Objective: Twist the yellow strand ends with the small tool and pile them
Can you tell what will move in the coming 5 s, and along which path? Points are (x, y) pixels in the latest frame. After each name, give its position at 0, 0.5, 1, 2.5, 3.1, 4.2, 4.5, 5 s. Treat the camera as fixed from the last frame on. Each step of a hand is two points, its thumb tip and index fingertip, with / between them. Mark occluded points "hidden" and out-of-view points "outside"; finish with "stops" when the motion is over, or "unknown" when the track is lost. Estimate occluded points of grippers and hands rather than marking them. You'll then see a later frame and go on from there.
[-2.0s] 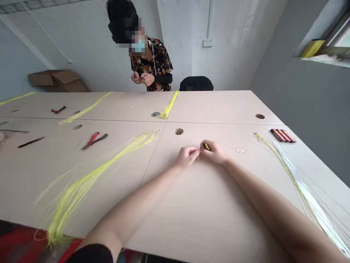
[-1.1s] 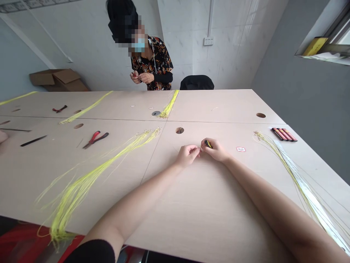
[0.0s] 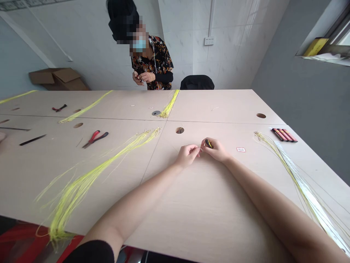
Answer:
small black and yellow tool: (208, 143) (208, 144) (208, 144) (204, 149) (203, 149) (204, 148) (204, 148) (210, 141)
left hand: (201, 148)/(198, 156) (200, 149)/(198, 156) (200, 148)/(198, 156) (197, 141)/(198, 148) (199, 142)/(200, 149) (199, 143)/(200, 149) (199, 143)/(200, 149) (197, 142)/(198, 148)
right hand: (202, 147)/(202, 147) (203, 147)/(203, 149) (203, 148)/(202, 149) (200, 142)/(204, 155) (199, 144)/(204, 158) (199, 144)/(205, 156) (199, 142)/(205, 155) (202, 142)/(206, 149)

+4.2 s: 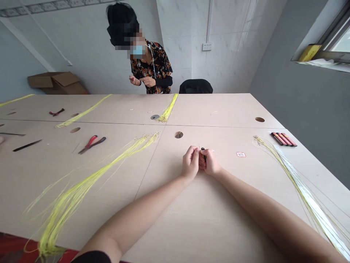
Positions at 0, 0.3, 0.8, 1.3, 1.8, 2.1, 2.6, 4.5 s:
small black and yellow tool: (203, 154) (204, 154) (210, 147) (212, 148) (210, 148) (209, 148) (216, 144) hidden
thin yellow strand: (200, 150) (200, 149) (197, 151) (200, 151) (200, 151) (200, 151) (208, 144) hidden
left hand: (198, 149)/(199, 155) (199, 149)/(200, 155) (196, 148)/(197, 154) (199, 149)/(199, 157) (199, 149)/(198, 157) (199, 153)/(198, 154) (202, 165)/(202, 154) (208, 178)/(211, 184)
right hand: (198, 150)/(205, 162) (198, 147)/(205, 161) (201, 148)/(205, 155) (201, 147)/(201, 150) (199, 147)/(199, 150) (200, 147)/(201, 151) (208, 143)/(208, 145) unknown

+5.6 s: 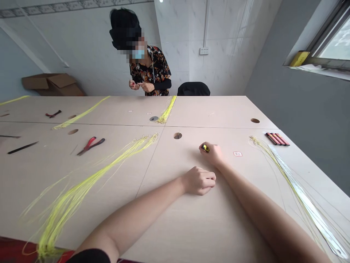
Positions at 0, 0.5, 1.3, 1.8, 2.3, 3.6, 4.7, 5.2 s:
left hand: (208, 183)/(209, 187) (175, 147)/(178, 148) (155, 142)/(155, 140) (155, 142)/(155, 139) (155, 143)/(155, 139) (155, 143)/(156, 139) (153, 141)/(155, 141) (152, 140)/(155, 139)

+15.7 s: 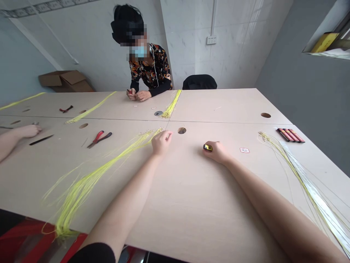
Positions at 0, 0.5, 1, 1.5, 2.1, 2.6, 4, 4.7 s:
thin yellow strand: (172, 134) (185, 140) (186, 141) (186, 142) (187, 143) (189, 144) (191, 146) (191, 145)
left hand: (169, 134)/(172, 135) (182, 140)/(185, 142) (182, 140)/(185, 142) (184, 141)/(186, 143) (184, 142)/(187, 144) (185, 143)/(189, 146) (188, 145)/(191, 148) (188, 146)/(191, 148)

